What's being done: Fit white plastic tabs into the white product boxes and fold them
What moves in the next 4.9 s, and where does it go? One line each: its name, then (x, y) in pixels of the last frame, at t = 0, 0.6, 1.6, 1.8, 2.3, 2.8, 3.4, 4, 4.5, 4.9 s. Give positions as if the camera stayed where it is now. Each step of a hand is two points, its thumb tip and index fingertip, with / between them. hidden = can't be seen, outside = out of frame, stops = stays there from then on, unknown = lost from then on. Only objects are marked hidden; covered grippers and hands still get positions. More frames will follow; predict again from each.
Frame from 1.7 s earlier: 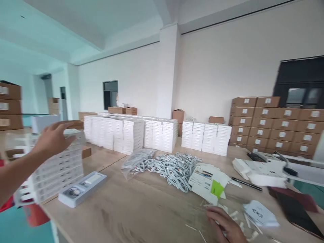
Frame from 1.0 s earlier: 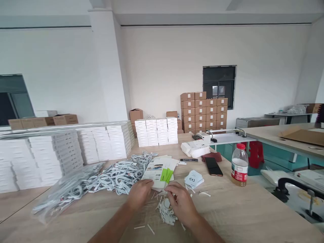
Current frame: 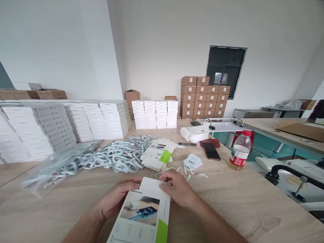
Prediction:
white and green printed product box: (142, 215) (142, 230) (140, 234) (141, 236) (141, 239) (142, 237) (145, 236) (140, 232) stops
small white plastic tab: hidden hidden hidden hidden hidden hidden hidden (164, 182) (159, 189) (157, 192)
left hand: (142, 188)/(149, 181) (151, 199)/(156, 189) (154, 208)/(154, 206) (153, 211)/(154, 208) (154, 215)/(153, 213) (156, 215)/(161, 205) (158, 213)/(163, 212) (156, 202)/(159, 204) (155, 195)/(155, 204) (154, 191)/(156, 206)
right hand: (162, 188)/(158, 183) (162, 200)/(158, 196) (159, 201)/(162, 206) (158, 209)/(163, 213) (158, 217)/(161, 218) (180, 177)/(174, 173) (173, 181)/(168, 180) (172, 184)/(172, 184) (165, 192)/(167, 191) (169, 189)/(165, 187)

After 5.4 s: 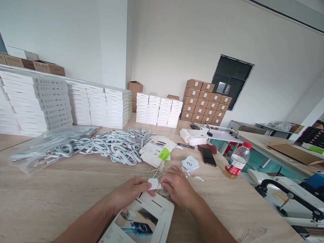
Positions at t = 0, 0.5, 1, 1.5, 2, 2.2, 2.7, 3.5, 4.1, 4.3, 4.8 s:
white and green printed product box: (138, 223) (140, 221) (152, 228) (145, 222) (146, 220) (144, 218) (148, 216) (149, 220) (146, 217) (147, 213) (144, 211)
small white plastic tab: (153, 184) (153, 182) (160, 190) (157, 181) (156, 178) (156, 180) (156, 180) (158, 186) (154, 182) (159, 177) (154, 182)
left hand: (153, 183)/(153, 195) (155, 187)/(154, 197) (161, 190)/(158, 203) (157, 186)/(155, 197) (154, 178)/(158, 187) (151, 180)/(155, 188) (154, 178)/(152, 190) (152, 185)/(144, 195) (152, 181)/(152, 192) (151, 183)/(155, 177) (148, 178)/(149, 177)
right hand: (164, 182)/(161, 187) (164, 179)/(160, 181) (173, 173)/(170, 170) (173, 169)/(172, 168) (165, 177)/(160, 178) (164, 180)/(156, 183) (167, 177)/(158, 173) (166, 179)/(161, 183) (163, 178)/(159, 175) (165, 176)/(163, 177) (164, 179)/(158, 183)

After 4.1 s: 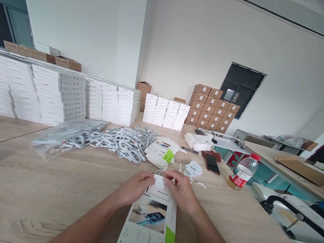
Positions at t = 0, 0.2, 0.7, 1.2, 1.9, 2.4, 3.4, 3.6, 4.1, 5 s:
white and green printed product box: (149, 214) (150, 210) (148, 208) (147, 206) (149, 207) (150, 207) (148, 194) (146, 195) (154, 189) (155, 193)
left hand: (157, 180)/(156, 191) (157, 181)/(160, 176) (154, 177)/(155, 175) (154, 171)/(155, 175) (156, 182)/(157, 177) (158, 178)/(157, 176) (144, 164)/(173, 174) unknown
right hand: (167, 179)/(163, 175) (170, 176)/(168, 177) (168, 179)/(163, 183) (168, 180)/(161, 181) (166, 186)/(165, 170) (168, 179)/(165, 169) (180, 166)/(179, 161) (172, 173)/(171, 167) (173, 171)/(164, 177) (173, 176)/(171, 159)

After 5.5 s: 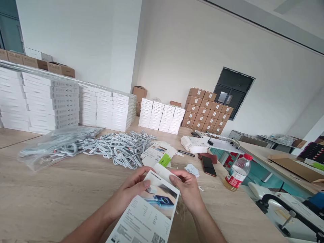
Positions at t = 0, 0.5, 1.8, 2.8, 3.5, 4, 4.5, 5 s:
white and green printed product box: (148, 211) (150, 214) (147, 206) (143, 206) (142, 208) (150, 212) (151, 212) (152, 172)
left hand: (152, 179)/(158, 170) (155, 187)/(162, 177) (150, 174)/(152, 167) (149, 172)/(152, 165) (148, 173)/(152, 167) (154, 184)/(158, 174) (156, 185)/(159, 176) (135, 163)/(134, 163)
right hand: (170, 175)/(169, 173) (173, 175)/(173, 178) (173, 174)/(167, 173) (174, 178)/(167, 177) (174, 181)/(167, 178) (166, 180)/(162, 187) (168, 177)/(165, 185) (187, 172)/(183, 172)

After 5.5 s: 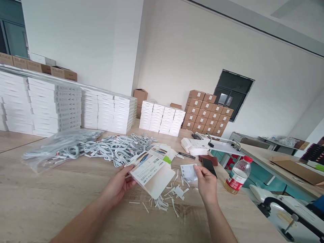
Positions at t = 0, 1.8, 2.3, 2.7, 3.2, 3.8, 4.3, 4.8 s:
white and green printed product box: (151, 172) (158, 194) (152, 206) (161, 220) (121, 158) (127, 176) (140, 185) (150, 182)
small white plastic tab: hidden hidden (135, 174) hidden hidden hidden hidden (129, 210)
white tray with charger and cable: hidden hidden (110, 213) (125, 188) (128, 205) (157, 177) (153, 185) (163, 160)
right hand: (195, 165)/(191, 167) (171, 180)/(167, 172) (168, 188)/(161, 178) (167, 190)/(160, 186) (140, 233)/(144, 180) (165, 193)/(166, 168) (153, 200)/(160, 170) (163, 180)/(174, 161)

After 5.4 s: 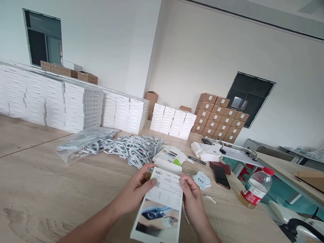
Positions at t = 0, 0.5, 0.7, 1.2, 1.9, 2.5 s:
white and green printed product box: (161, 205) (151, 211) (151, 212) (153, 216) (153, 212) (149, 209)
left hand: (157, 178)/(158, 166) (155, 183)/(159, 175) (157, 186)/(161, 178) (159, 191)/(162, 175) (156, 185)/(160, 176) (153, 180)/(157, 172)
right hand: (181, 178)/(177, 179) (175, 184)/(174, 180) (177, 183)/(175, 187) (171, 190)/(170, 192) (175, 185)/(168, 183) (173, 194)/(165, 180)

